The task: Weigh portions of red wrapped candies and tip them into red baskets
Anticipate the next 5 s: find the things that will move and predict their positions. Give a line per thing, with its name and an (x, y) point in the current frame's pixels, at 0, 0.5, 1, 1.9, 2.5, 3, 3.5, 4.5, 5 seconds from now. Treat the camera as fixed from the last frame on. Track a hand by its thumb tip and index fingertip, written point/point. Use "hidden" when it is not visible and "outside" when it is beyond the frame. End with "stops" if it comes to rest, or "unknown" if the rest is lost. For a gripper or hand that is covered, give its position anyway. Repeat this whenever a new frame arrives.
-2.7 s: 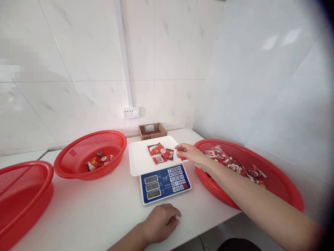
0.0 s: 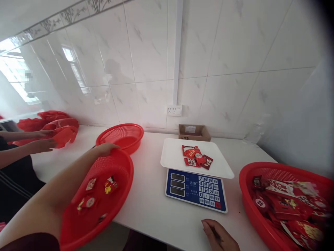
red plastic basket: (97, 197) (74, 163) stops
bunch of red wrapped candies: (193, 155) (193, 155) (193, 155) (186, 144) (145, 148) stops
left hand: (110, 153)/(119, 147) (135, 147)/(135, 144) (179, 157)/(180, 148) (192, 143)/(188, 138) (175, 140)/(172, 134) (205, 160)/(211, 161) (160, 144)/(163, 144) (192, 222)/(194, 229) (194, 223)/(194, 230)

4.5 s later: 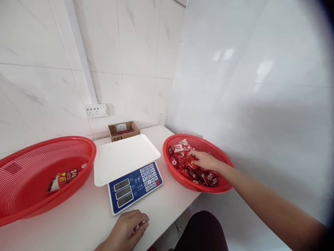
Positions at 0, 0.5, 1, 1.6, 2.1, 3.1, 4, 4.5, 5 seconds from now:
small red candy with round logo: hidden hidden hidden hidden hidden hidden hidden (198, 147) (169, 143)
left hand: (146, 222)/(149, 225) (147, 222)/(149, 227) (147, 223)/(150, 227) (147, 230)/(150, 229) (146, 227)/(151, 226) (146, 225)/(152, 226) (146, 224)/(152, 224) (145, 224)/(151, 225) (145, 228)/(151, 224)
right hand: (194, 161)/(188, 157) (194, 156)/(192, 157) (191, 152)/(191, 150) (132, 149)/(132, 144) (170, 145)/(169, 144) (195, 181)/(187, 173) (193, 178)/(187, 171) (194, 152)/(192, 149) (169, 144)/(170, 144)

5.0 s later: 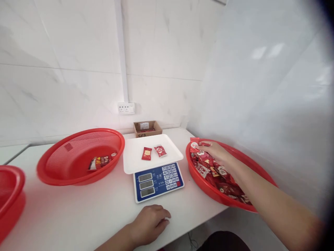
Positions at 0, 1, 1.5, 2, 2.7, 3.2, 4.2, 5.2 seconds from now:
small red candy with round logo: (195, 145) (155, 157) stops
large red and white snack packet: (210, 169) (210, 169) (210, 169) (210, 169) (211, 173) (191, 142) (176, 155) (223, 158)
right hand: (195, 147)/(195, 146) (210, 168)/(203, 158) (218, 174)/(212, 167) unknown

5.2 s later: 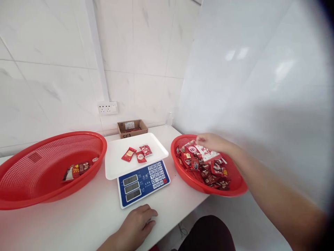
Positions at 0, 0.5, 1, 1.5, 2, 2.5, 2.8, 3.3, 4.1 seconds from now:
large red and white snack packet: (204, 152) hidden hidden hidden (221, 175) stops
small handful of red candies: hidden hidden (181, 160) (153, 145) (135, 159) stops
left hand: (152, 221)/(159, 219) (152, 222)/(159, 218) (152, 222)/(159, 218) (153, 225)/(159, 219) (153, 227)/(158, 219) (154, 226)/(159, 218) (155, 224)/(160, 216) (134, 168)/(136, 161) (184, 160)/(186, 160)

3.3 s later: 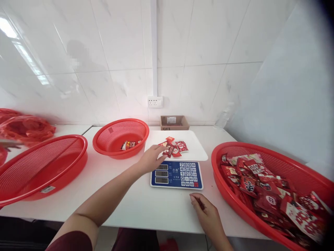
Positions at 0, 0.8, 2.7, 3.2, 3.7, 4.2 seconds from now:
long red and white candy packet: hidden hidden hidden (250, 168) (184, 134) (159, 147)
left hand: (166, 156)/(169, 150) (227, 169)/(231, 170) unknown
right hand: (191, 198)/(189, 198) (196, 197)/(192, 199) (200, 196)/(196, 200) (200, 196)/(196, 200) (199, 199)/(194, 199) (196, 200)/(193, 199)

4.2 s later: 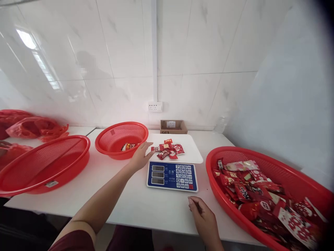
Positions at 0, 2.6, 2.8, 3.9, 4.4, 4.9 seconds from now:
small handful of red candies: (163, 155) (163, 155) (170, 153) hidden (120, 142) (120, 142)
left hand: (154, 151)/(153, 144) (145, 150)/(146, 140) (173, 158)/(172, 144) (132, 136)/(132, 128) (133, 158)/(136, 154) (136, 163)/(139, 158)
right hand: (190, 201)/(187, 200) (185, 201)/(185, 201) (185, 201)/(185, 200) (171, 151)/(174, 145) (173, 145)/(173, 142) unknown

